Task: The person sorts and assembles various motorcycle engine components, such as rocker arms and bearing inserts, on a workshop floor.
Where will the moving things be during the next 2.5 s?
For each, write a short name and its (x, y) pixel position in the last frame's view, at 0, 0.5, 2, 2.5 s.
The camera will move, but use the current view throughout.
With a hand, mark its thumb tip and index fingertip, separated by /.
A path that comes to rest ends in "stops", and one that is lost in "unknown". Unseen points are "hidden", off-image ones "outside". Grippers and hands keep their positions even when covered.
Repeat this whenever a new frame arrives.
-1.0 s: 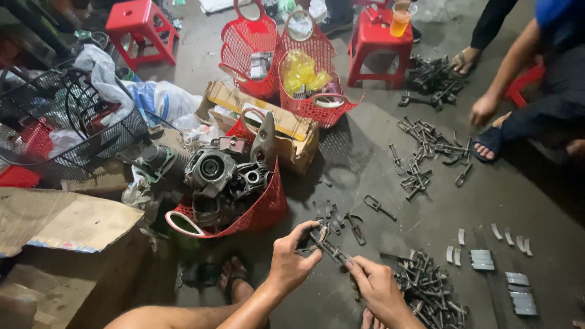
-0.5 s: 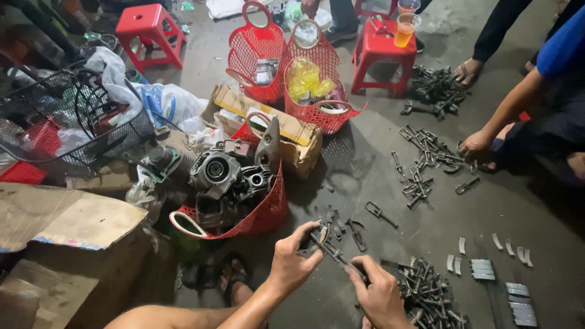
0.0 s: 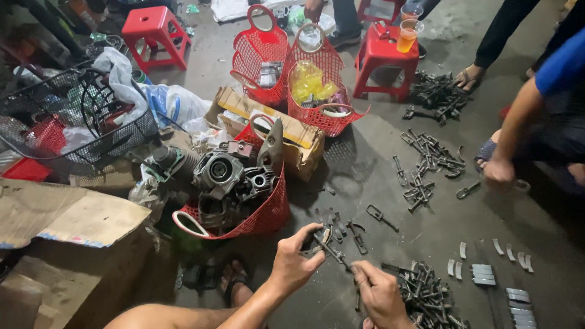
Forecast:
dark metal rod assembly with curved insert: (331, 250) (332, 251) (346, 275) (348, 277)
left hand: (321, 251)/(318, 226) (322, 252)/(321, 227) (333, 279)/(339, 247) (336, 279)/(339, 248)
right hand: (354, 270)/(354, 269) (354, 273)/(354, 260) (354, 260)/(349, 256) (352, 261)/(347, 258)

